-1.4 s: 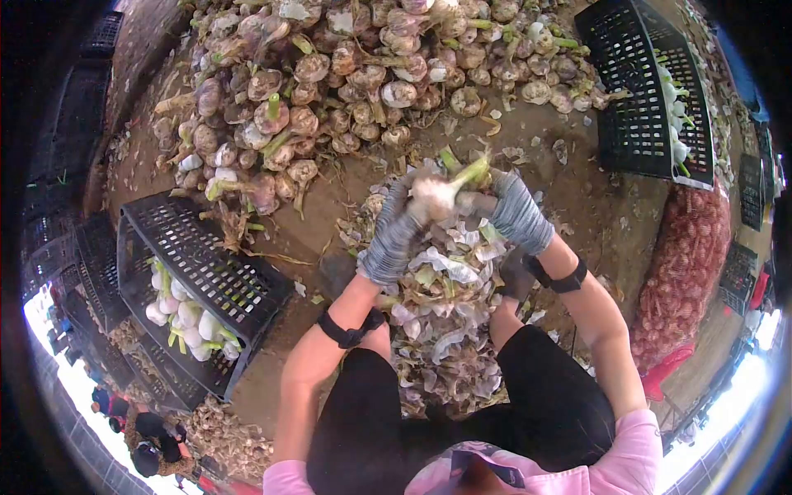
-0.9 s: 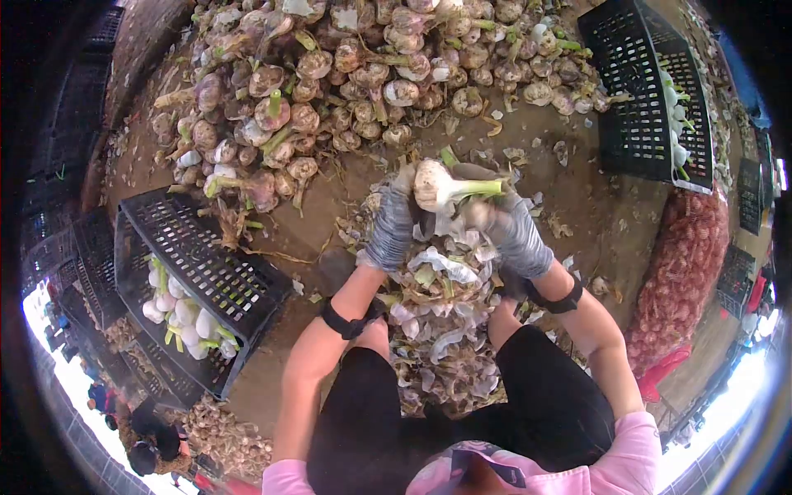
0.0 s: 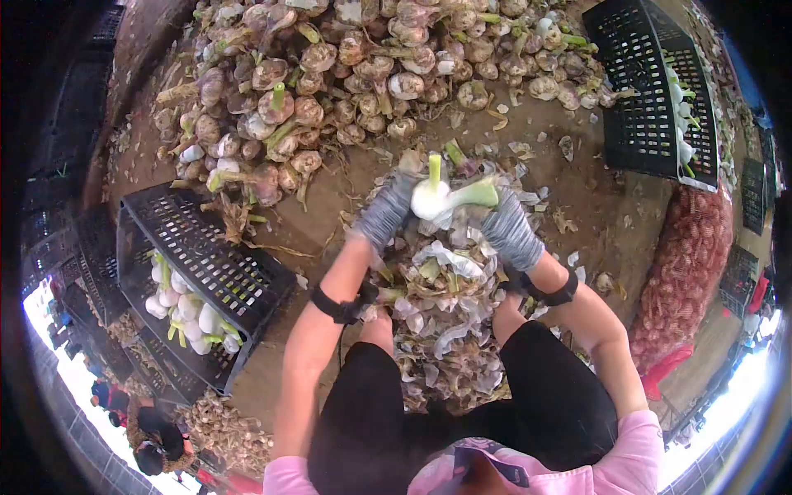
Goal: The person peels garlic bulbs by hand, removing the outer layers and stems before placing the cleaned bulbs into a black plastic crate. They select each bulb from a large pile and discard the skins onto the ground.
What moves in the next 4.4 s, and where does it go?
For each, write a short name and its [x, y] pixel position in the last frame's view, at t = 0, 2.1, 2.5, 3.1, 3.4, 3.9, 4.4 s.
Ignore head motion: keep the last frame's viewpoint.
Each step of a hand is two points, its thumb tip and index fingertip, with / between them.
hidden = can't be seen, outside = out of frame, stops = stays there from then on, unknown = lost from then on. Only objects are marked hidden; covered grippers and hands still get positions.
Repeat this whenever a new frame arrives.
garlic bulb with green stem: [431, 199] [432, 193] [273, 231] hidden hidden hidden hidden
garlic bulb with short green stem: [473, 94] [473, 94] [473, 94] [468, 103] [419, 164] [411, 181] [408, 190]
left hand: [424, 173]/[435, 185] [407, 189]/[418, 185] [251, 250]/[243, 237] [344, 210]/[324, 191] [437, 195]/[414, 145] [408, 186]/[416, 164] [392, 175]/[398, 175]
right hand: [465, 212]/[459, 201] [464, 187]/[458, 176] [474, 168]/[487, 151] [474, 104]/[481, 103] [450, 161]/[449, 155] [449, 192]/[450, 173] [448, 210]/[446, 187]

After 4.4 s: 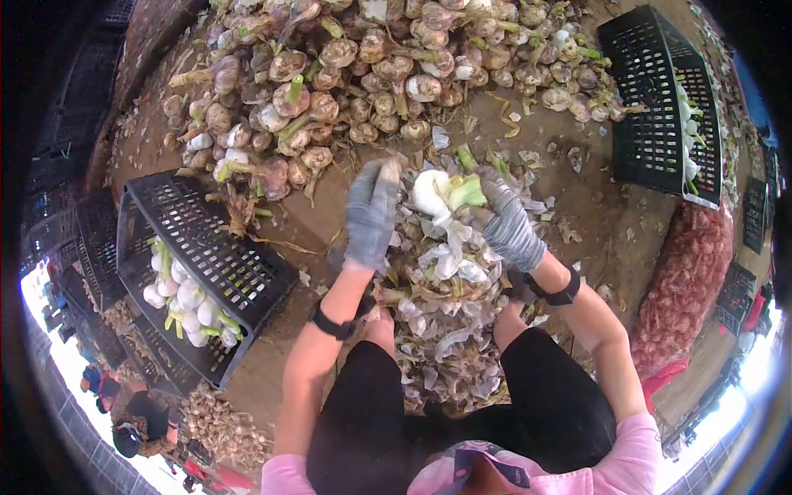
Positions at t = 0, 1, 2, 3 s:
garlic bulb with short green stem: [432, 192] [451, 195] [447, 202] [418, 189]
left hand: [408, 176]/[413, 176] [423, 194]/[431, 185] [437, 210]/[435, 198] [397, 184]/[401, 181]
right hand: [462, 215]/[461, 191] [487, 202]/[474, 195] [459, 219]/[463, 198] [459, 250]/[448, 230]

